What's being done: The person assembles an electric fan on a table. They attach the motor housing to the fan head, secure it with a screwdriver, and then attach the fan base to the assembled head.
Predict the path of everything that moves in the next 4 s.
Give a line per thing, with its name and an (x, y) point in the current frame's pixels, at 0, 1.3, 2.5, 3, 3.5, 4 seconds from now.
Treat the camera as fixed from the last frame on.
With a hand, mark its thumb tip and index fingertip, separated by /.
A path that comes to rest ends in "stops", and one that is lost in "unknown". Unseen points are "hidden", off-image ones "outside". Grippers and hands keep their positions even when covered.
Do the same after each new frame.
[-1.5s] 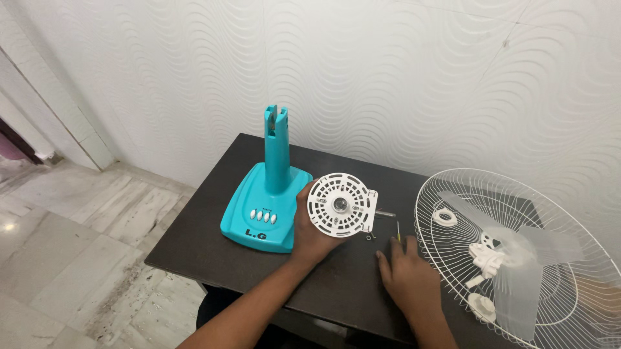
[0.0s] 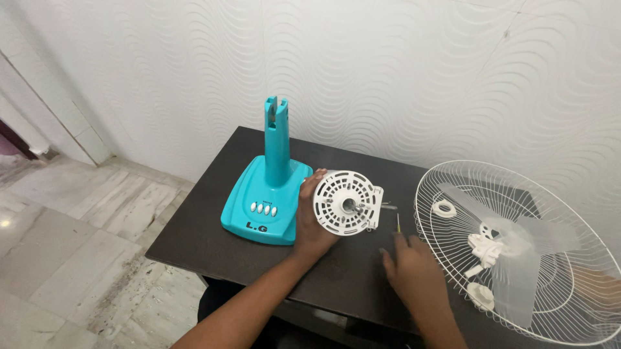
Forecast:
white fan motor housing: (345, 204) (350, 201) (352, 204) (357, 209) stops
yellow-handled screwdriver: (399, 230) (379, 208) (382, 212) (392, 219) (380, 237) (375, 228)
left hand: (359, 219)/(319, 177) (363, 225)/(329, 176) (364, 228)/(331, 176) (365, 229)/(336, 181) stops
right hand: (387, 252)/(399, 247) (407, 226)/(389, 206) (397, 220)/(392, 206) (402, 226)/(399, 212) (391, 252)/(383, 229) (400, 247)/(379, 225)

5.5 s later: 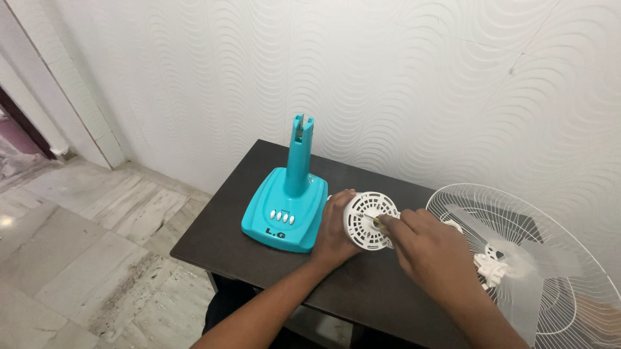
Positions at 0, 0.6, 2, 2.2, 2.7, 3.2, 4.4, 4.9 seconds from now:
white fan motor housing: (371, 221) (369, 219) (359, 203) (358, 199) (365, 201) (367, 209) (368, 205) (368, 203)
yellow-handled screwdriver: (376, 222) (373, 221) (401, 252) (397, 257) stops
white plastic neck bracket: (490, 269) (490, 269) (490, 269) (490, 269) (490, 269) (490, 269) (493, 266) (443, 217)
left hand: (378, 238)/(355, 194) (377, 238)/(352, 193) (378, 229)/(338, 185) (375, 228)/(336, 181) (372, 226)/(353, 173) (364, 242)/(367, 199) (373, 242)/(373, 209) (372, 243)/(371, 209)
right hand: (389, 238)/(384, 222) (381, 233)/(380, 219) (383, 252)/(399, 229) (393, 223)/(399, 205) (385, 222)/(398, 207) (371, 231)/(392, 209) (472, 274)/(482, 257) (448, 217)/(430, 211)

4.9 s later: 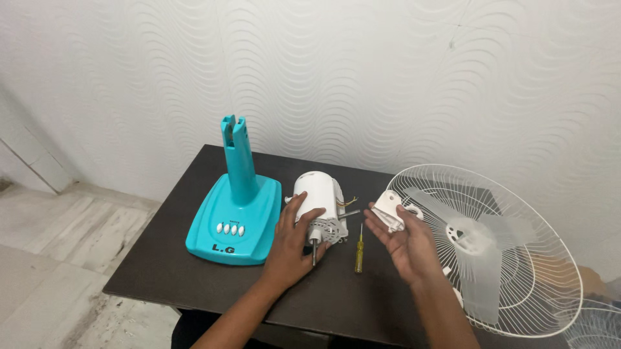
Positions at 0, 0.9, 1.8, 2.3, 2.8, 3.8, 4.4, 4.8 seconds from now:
white plastic neck bracket: (388, 210) (374, 198) (352, 207) (355, 211) stops
small metal bolt: hidden hidden hidden hidden hidden (345, 239) (341, 240) (388, 229)
left hand: (328, 244)/(322, 209) (330, 248)/(321, 210) (330, 249)/(324, 211) (331, 252)/(326, 208) (331, 251)/(326, 206) (316, 242)/(303, 199) (316, 240)/(306, 198) (323, 243)/(314, 200)
right hand: (401, 205)/(383, 202) (377, 206)/(377, 208) (351, 215)/(370, 195) (355, 261)/(362, 239) (344, 264)/(358, 228) (351, 242)/(350, 235) (349, 244)/(350, 244) (391, 237)/(392, 229)

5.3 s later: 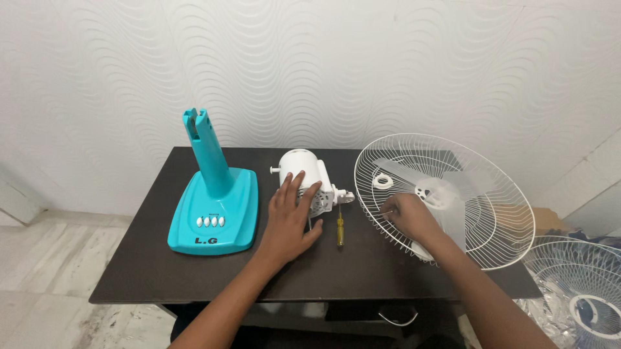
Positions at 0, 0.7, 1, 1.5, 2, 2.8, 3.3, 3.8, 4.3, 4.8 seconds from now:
small metal bolt: (385, 213) (385, 207) (380, 210) (386, 211) (393, 212) (395, 215) (392, 215) (390, 220) (399, 215) (394, 221)
left hand: (319, 224)/(317, 183) (327, 231)/(318, 190) (325, 232)/(319, 196) stops

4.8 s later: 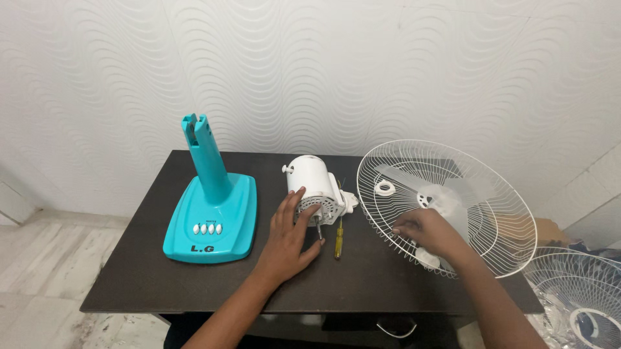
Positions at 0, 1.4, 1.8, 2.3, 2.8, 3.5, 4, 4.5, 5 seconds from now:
white fan motor housing: (313, 188) (311, 195) (313, 195) (319, 195) (311, 199) (304, 198) stops
white plastic neck bracket: (348, 202) hidden (344, 205) (344, 202) (345, 199) (336, 185) stops
left hand: (321, 243)/(317, 205) (222, 166)/(207, 142) (224, 172)/(182, 149) (313, 194)/(311, 165) (326, 182)/(329, 169) (306, 182)/(313, 166) (307, 179)/(314, 166) (305, 177)/(312, 164) (302, 180)/(309, 165)
right hand: (392, 232)/(393, 229) (328, 213)/(328, 190) (333, 212)/(335, 190) (345, 224)/(346, 199) (335, 221)/(337, 195) (335, 190)/(337, 186) (335, 192)/(349, 173) (317, 219)/(330, 187) (314, 226)/(327, 190)

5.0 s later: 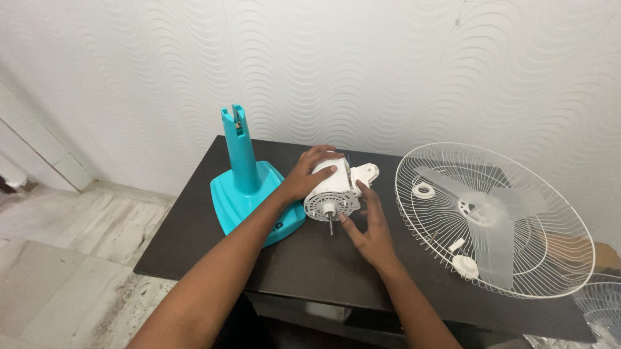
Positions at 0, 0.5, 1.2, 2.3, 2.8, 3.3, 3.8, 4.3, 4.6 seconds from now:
white fan motor housing: (332, 189) (330, 189) (332, 187) (333, 186) (334, 187) (337, 183) (342, 183) (346, 181) (348, 182)
white plastic neck bracket: (364, 175) (363, 176) (367, 179) (369, 181) (370, 182) (374, 186) (379, 189) (377, 192) (383, 191)
left hand: (334, 170)/(341, 156) (333, 171)/(341, 157) (325, 159)/(328, 148) (237, 165)/(210, 149) (309, 220)/(314, 193) (314, 210)/(326, 183) (290, 210)/(299, 186) (286, 206)/(288, 185) (283, 204)/(284, 180)
right hand: (341, 216)/(358, 182) (340, 217)/(357, 181) (329, 228)/(363, 181) (327, 240)/(365, 183) (327, 241)/(367, 184) (333, 235)/(372, 182) (339, 233)/(377, 188) (346, 232)/(383, 185) (349, 233)/(383, 192)

